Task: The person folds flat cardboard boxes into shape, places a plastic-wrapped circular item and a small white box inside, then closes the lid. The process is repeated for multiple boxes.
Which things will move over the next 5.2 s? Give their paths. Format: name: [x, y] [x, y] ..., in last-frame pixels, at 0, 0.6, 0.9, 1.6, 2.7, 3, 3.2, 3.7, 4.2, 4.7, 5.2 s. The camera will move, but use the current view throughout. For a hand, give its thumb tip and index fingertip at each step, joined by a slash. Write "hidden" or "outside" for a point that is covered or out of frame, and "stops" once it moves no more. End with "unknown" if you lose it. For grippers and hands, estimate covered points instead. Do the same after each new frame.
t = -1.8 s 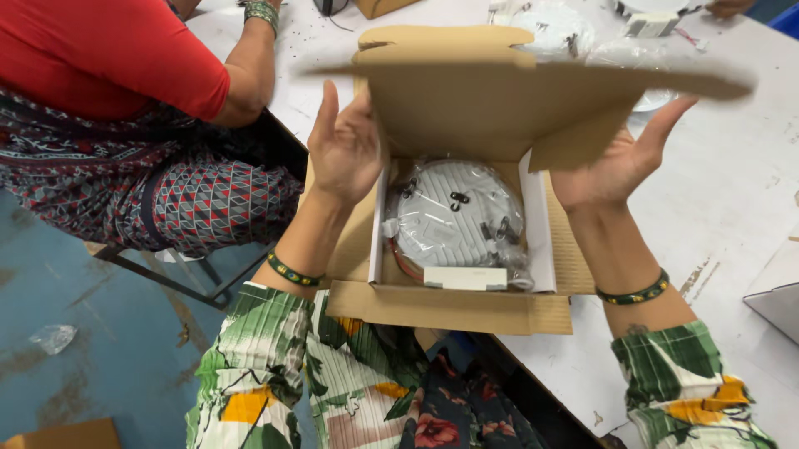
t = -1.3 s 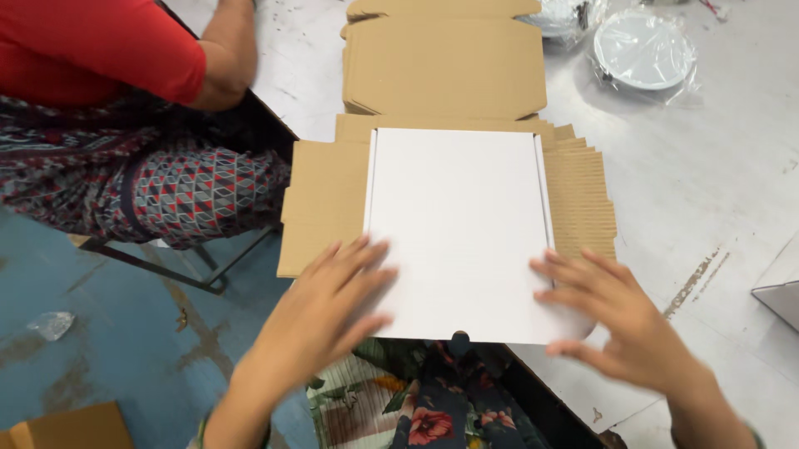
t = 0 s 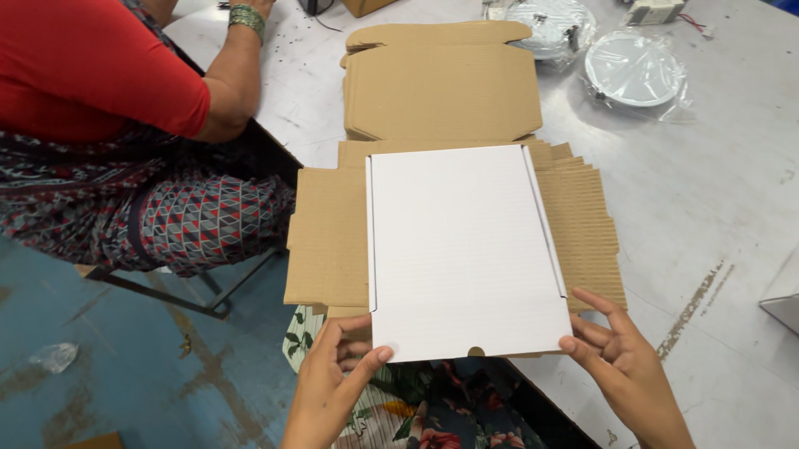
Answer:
white cardboard mailer box: [462, 249] [461, 248] [462, 249] [459, 246] [507, 211] [497, 187] [492, 179] [488, 163] [490, 178] [491, 182] [462, 183]
left hand: [386, 346]/[369, 320] [389, 345]/[373, 322] [385, 352]/[372, 321] [393, 354]/[358, 277] [396, 264]/[372, 194] [412, 163]/[413, 131] [409, 151]/[416, 138] [422, 168]/[420, 69] [427, 205]/[423, 127] [443, 215]/[445, 98] [441, 197]/[440, 102]
right hand: [566, 339]/[576, 295] [567, 328]/[574, 293] [567, 329]/[571, 295] [558, 339]/[563, 263] [633, 240]/[639, 167] [607, 156]/[602, 122] [586, 147]/[596, 130] [583, 164]/[544, 84] [545, 211]/[503, 119] [535, 221]/[510, 118] [503, 209]/[484, 106]

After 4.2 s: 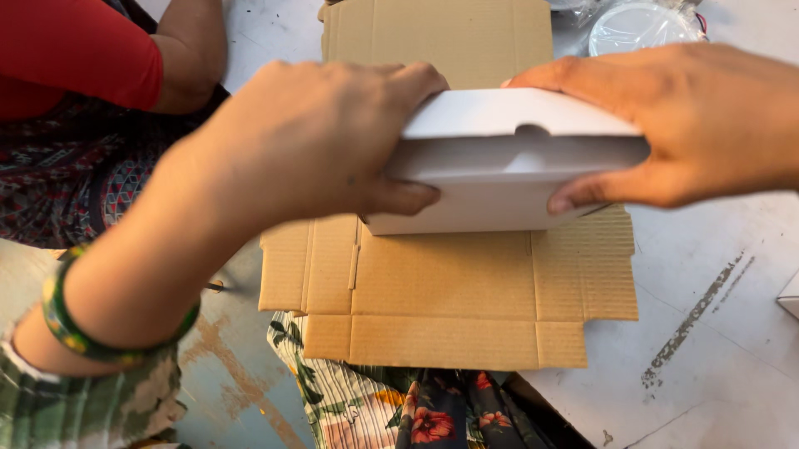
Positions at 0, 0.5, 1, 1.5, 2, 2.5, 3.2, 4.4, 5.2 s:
white cardboard mailer box: [493, 162] [496, 162] [469, 170] [407, 258] outside hidden hidden hidden hidden
white cardboard mailer box: [443, 249] [443, 249] [443, 249] [443, 249] [443, 249] [443, 249] [433, 203] [473, 207] [467, 179]
left hand: [417, 201]/[413, 102] [436, 218]/[440, 69] [434, 194]/[433, 73] [322, 222]/[276, 173] [382, 296]/[377, 256] [312, 317]/[296, 295] [313, 338]/[291, 315] [435, 383]/[430, 350] [445, 281]/[431, 249]
right hand: [558, 208]/[514, 89] [545, 219]/[523, 92] [508, 205]/[491, 75] [509, 300]/[540, 234] outside [573, 344]/[613, 306] [552, 352]/[565, 322] [527, 375]/[555, 357] [535, 286]/[527, 244]

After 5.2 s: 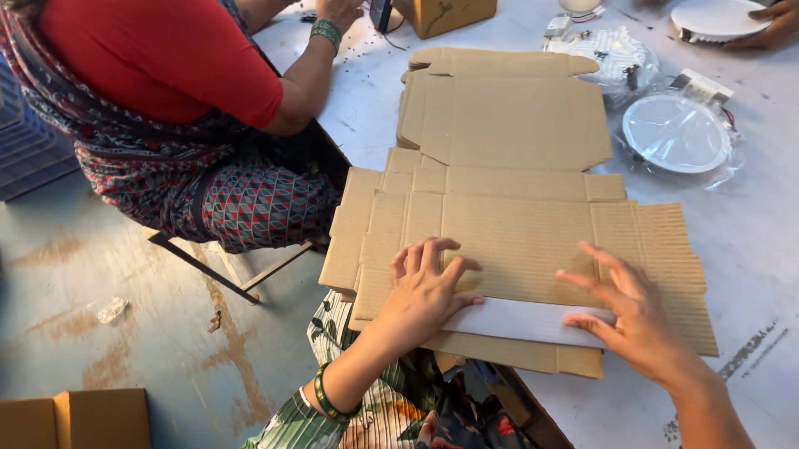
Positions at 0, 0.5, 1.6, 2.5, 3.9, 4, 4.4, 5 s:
white cardboard mailer box: [512, 206] [516, 208] [514, 215] [517, 221] [496, 224] [495, 224] [486, 210] [487, 210]
left hand: [480, 301]/[470, 271] [473, 273]/[461, 226] [463, 150]/[460, 144] [435, 150]/[438, 156] [408, 205]/[407, 191] [405, 205]/[403, 190] [407, 190]/[405, 183] [434, 186]/[436, 170]
right hand: [568, 323]/[563, 280] [575, 304]/[577, 240] [603, 142]/[573, 160] outside/[643, 364] [614, 377]/[634, 234] [617, 372]/[662, 240] [627, 335]/[679, 235] [614, 334]/[578, 274]

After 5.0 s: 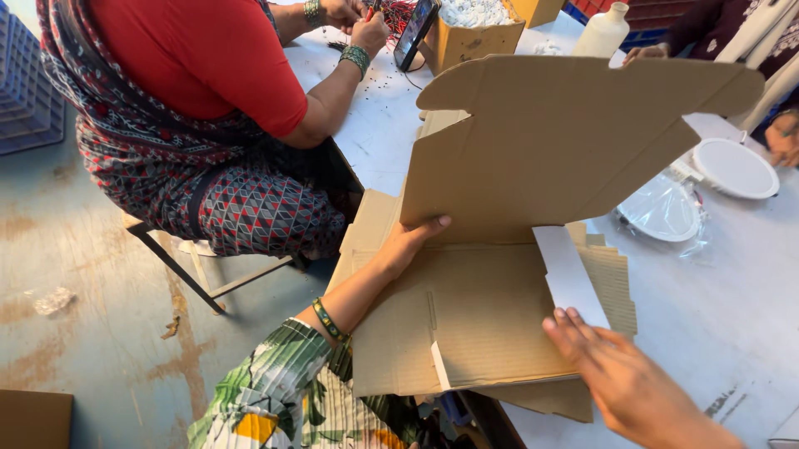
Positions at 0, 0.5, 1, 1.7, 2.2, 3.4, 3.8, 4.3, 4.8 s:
white cardboard mailer box: [493, 249] [493, 247] [487, 248] [479, 255] [474, 248] [527, 260] [557, 257] [552, 271] [562, 272]
left hand: [442, 220]/[443, 205] [441, 220]/[442, 206] [440, 217]/[443, 203] [421, 225]/[418, 213] [408, 219]/[408, 210] [479, 226]/[478, 223] [452, 279]/[458, 270] [467, 332]/[477, 307] [474, 421]/[491, 368]
right hand: [596, 383]/[571, 321] [562, 292]/[593, 253] [561, 298]/[588, 276] [578, 332]/[583, 295] [552, 288]/[568, 267] [478, 352]/[458, 293] [507, 331]/[491, 258] [497, 405]/[471, 275] [520, 394]/[486, 269]

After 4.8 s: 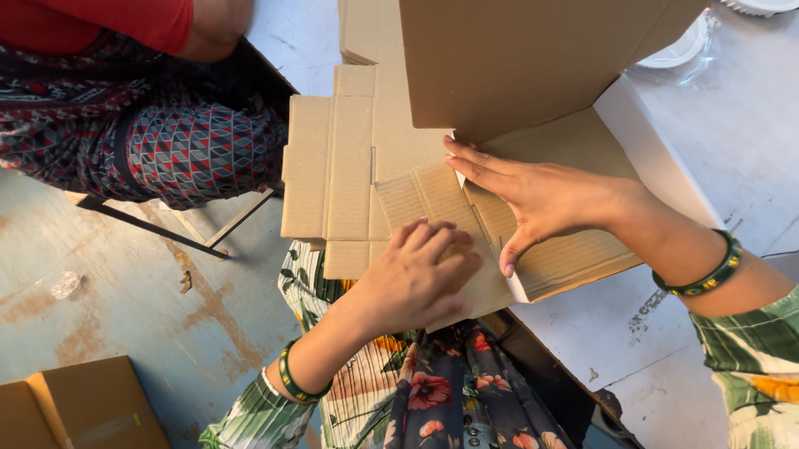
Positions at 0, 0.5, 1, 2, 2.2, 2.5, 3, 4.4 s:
white cardboard mailer box: [537, 137] [537, 135] [533, 137] [552, 125] [554, 118] [556, 118] [525, 129] [487, 133]
left hand: [462, 311]/[472, 259] [491, 252]/[495, 230] [430, 269]/[428, 264] [535, 230]/[544, 207] [537, 241]/[566, 192] [522, 271]/[561, 208] [495, 299]/[480, 237] [470, 234]/[437, 226]
right hand: [505, 276]/[451, 154] [502, 275]/[445, 149] [504, 273]/[450, 161] [535, 232]/[513, 182] [545, 221]/[537, 204] [619, 192]/[601, 113] [717, 162]/[719, 150] [698, 215]/[680, 219]

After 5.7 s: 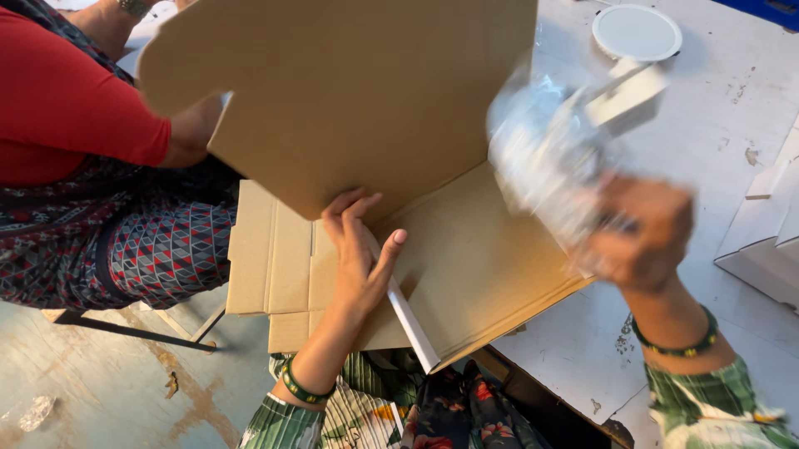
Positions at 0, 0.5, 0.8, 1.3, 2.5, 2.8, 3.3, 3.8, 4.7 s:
white cardboard mailer box: [424, 200] [425, 174] [431, 171] [426, 170] [432, 172] [433, 172] [429, 174] [432, 174] [442, 176]
plastic-wrapped round LED light: [549, 156] [457, 254] [469, 260] [469, 260] [469, 260] [469, 260] [469, 260] [469, 260] [472, 266]
small white driver box: [627, 100] [420, 191] [420, 191] [427, 194] [428, 202] stops
left hand: [404, 233]/[374, 197] [410, 236]/[394, 210] [424, 239]/[414, 215] [428, 198]/[420, 182] [421, 206]/[433, 195] [401, 196]/[402, 186] [295, 147]/[286, 118] [332, 158]/[332, 147] [363, 157]/[365, 154]
right hand: [558, 242]/[595, 231] [493, 305]/[462, 279] [534, 252]/[533, 227] [520, 291]/[521, 277] [519, 289]/[520, 277] [520, 295]/[521, 279] [503, 156]/[499, 130] [522, 213]/[517, 208] [547, 33]/[568, 7]

